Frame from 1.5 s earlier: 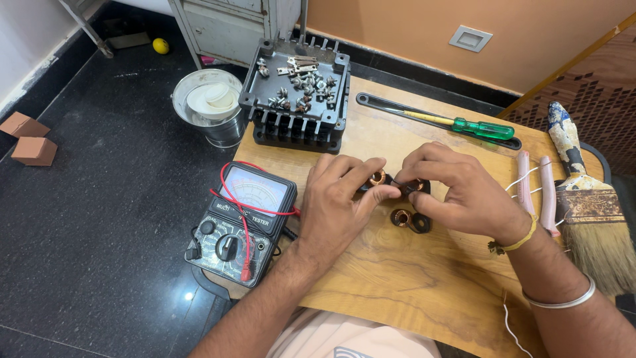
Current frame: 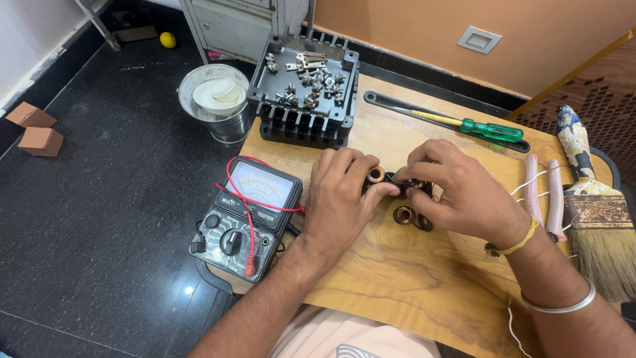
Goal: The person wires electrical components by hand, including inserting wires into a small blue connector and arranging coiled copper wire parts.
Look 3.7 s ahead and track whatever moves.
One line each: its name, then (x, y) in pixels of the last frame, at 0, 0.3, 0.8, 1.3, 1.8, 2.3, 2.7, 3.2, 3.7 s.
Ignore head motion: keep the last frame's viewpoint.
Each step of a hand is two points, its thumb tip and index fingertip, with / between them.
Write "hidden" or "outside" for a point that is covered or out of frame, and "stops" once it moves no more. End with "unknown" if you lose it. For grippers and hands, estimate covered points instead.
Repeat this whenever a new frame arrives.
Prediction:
copper wire coil on black holder: (414, 182) (412, 182) (408, 180) (404, 179) (402, 175) (392, 170) (389, 168) stops
left hand: (397, 191)/(378, 163) (395, 194)/(369, 171) (394, 198)/(365, 175) (372, 189)/(363, 170) (375, 189)/(362, 167) (370, 186)/(361, 171) (369, 185)/(361, 172) (369, 184)/(361, 171) (363, 181)/(361, 170)
right hand: (415, 195)/(401, 179) (409, 195)/(398, 179) (405, 195)/(400, 173) (404, 193)/(402, 172) (399, 190)/(398, 169) (394, 185)/(392, 162) stops

